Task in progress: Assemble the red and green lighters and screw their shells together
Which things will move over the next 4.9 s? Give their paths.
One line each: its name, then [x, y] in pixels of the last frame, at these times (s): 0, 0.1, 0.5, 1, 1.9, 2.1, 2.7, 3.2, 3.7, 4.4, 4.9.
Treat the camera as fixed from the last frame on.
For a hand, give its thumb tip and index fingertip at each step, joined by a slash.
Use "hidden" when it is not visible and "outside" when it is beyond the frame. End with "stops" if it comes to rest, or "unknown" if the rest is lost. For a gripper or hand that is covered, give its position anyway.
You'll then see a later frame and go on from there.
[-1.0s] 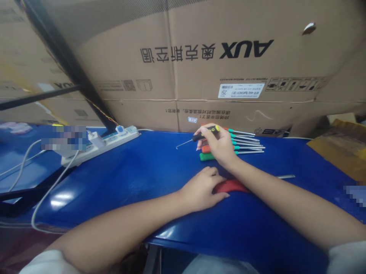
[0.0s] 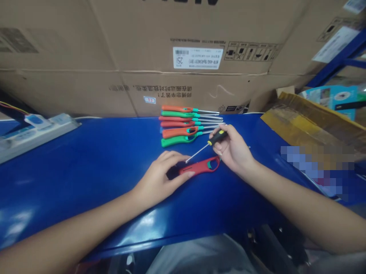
black and yellow screwdriver: [213, 141] [212, 143] [212, 143] [213, 142] [223, 149] [225, 149] [233, 140] [225, 135] [201, 148] [201, 156] [201, 158]
red long-nozzle lighter: [203, 166] [203, 166] [204, 167] [204, 167] [203, 167] [203, 167] [203, 168] [204, 168] [205, 173] [204, 174] [202, 175]
left hand: [193, 174]/[192, 161] [192, 172]/[191, 163] [190, 169]/[190, 169] [189, 169]/[190, 171] [196, 181]/[198, 182] [197, 182]/[199, 182] [198, 184]/[198, 170] [192, 187]/[196, 168] [194, 189]/[197, 171] stops
right hand: [218, 124]/[216, 133] [217, 125]/[215, 134] [217, 125]/[215, 135] [219, 124]/[217, 134] [227, 139]/[224, 126] [222, 150]/[227, 121] [237, 134]/[247, 110] [214, 133]/[232, 104] [189, 152]/[196, 126] [191, 159]/[199, 134] [190, 163]/[197, 140]

